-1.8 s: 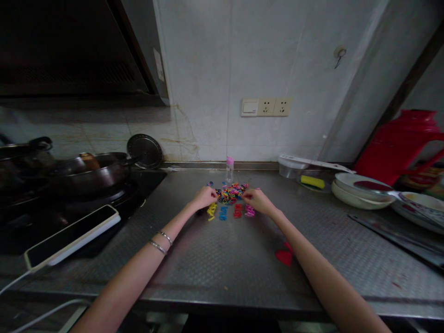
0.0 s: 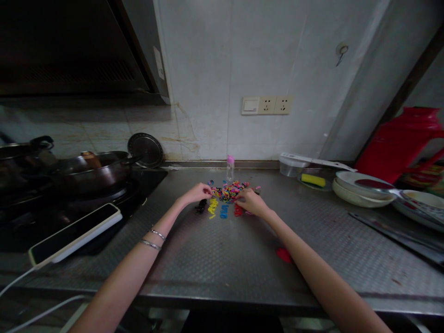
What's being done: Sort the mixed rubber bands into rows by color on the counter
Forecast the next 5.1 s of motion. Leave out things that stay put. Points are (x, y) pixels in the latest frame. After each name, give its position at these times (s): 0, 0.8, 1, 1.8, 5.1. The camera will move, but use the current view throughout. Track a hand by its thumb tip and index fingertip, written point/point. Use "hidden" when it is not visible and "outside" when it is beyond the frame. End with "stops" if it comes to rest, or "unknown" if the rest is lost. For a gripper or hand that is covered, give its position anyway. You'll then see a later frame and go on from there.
left hand: (212, 197)/(213, 196) (212, 195)/(213, 195) (212, 195)/(213, 195) (222, 200)/(225, 200) (207, 195)/(208, 199)

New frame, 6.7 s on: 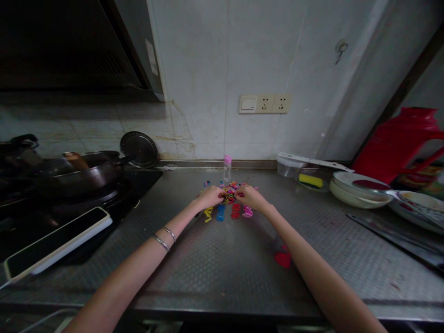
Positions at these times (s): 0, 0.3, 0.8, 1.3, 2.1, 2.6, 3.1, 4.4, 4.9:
black rubber band: hidden hidden (222, 191) (213, 191) (199, 199) stops
left hand: (223, 199)/(226, 198) (223, 198)/(225, 199) (223, 192)/(224, 194) (215, 190)/(215, 192) (200, 198)/(200, 200) (198, 199)/(200, 200) (197, 199)/(199, 200) (203, 196)/(205, 196) (217, 198)/(219, 198)

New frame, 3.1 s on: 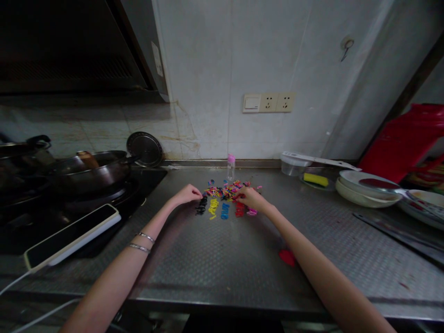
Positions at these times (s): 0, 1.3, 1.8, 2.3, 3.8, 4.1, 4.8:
left hand: (202, 197)/(203, 198) (207, 194)/(209, 194) (221, 196)/(223, 196) (233, 198)/(237, 199) (202, 194)/(202, 196) (204, 196)/(204, 198) (201, 188)/(200, 193)
right hand: (238, 199)/(234, 198) (246, 201)/(240, 199) (244, 196)/(242, 197) (247, 194)/(244, 195) (241, 198)/(239, 200) stops

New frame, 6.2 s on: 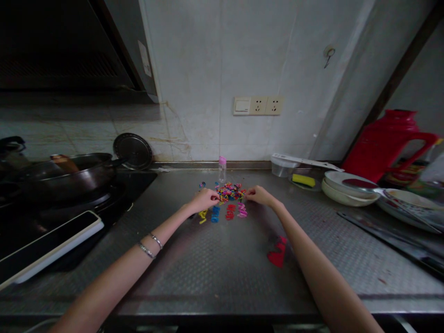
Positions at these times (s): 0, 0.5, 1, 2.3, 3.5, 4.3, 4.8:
left hand: (219, 201)/(221, 201) (226, 203)/(225, 205) (232, 199)/(234, 201) (193, 186)/(195, 188) (193, 199)/(194, 199) (193, 195)/(194, 196) (218, 201)/(219, 202)
right hand: (246, 197)/(246, 200) (247, 197)/(246, 201) (247, 196)/(248, 200) (246, 197)/(248, 199) (201, 200)/(199, 202) (225, 194)/(221, 197) (240, 196)/(236, 196)

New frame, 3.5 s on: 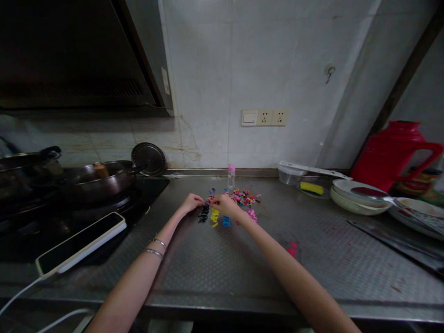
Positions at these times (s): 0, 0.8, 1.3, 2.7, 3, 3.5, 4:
left hand: (204, 204)/(205, 204) (205, 200)/(205, 201) (229, 206)/(229, 207) (203, 196)/(204, 196) (203, 196)/(203, 195) (204, 198)/(206, 197) (206, 202)/(206, 201)
right hand: (213, 205)/(211, 207) (235, 200)/(231, 202) (250, 202)/(246, 201) (253, 204)/(253, 205) (253, 203)/(251, 203) (221, 219)/(220, 218) (230, 208)/(229, 208)

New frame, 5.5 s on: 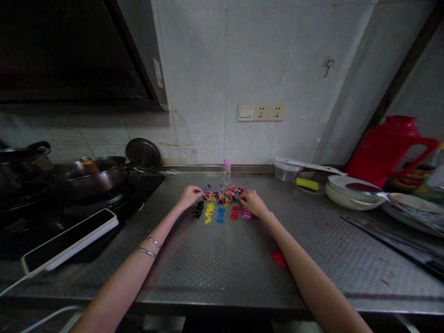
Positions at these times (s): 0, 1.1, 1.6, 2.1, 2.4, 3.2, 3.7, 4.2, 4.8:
blue rubber band: hidden hidden hidden (229, 201) (221, 209) stops
left hand: (203, 193)/(204, 194) (217, 202)/(217, 204) (212, 198)/(212, 200) (210, 197)/(211, 199) (209, 197)/(210, 199) (212, 200)/(213, 200) (208, 190)/(209, 190) (208, 188)/(210, 189) (217, 189)/(218, 190)
right hand: (241, 200)/(239, 200) (239, 201)/(238, 201) (239, 198)/(237, 199) (230, 203)/(228, 204) (224, 212)/(221, 212) (233, 203)/(230, 204) (233, 201)/(232, 203) (232, 196)/(230, 199) (218, 195)/(222, 197)

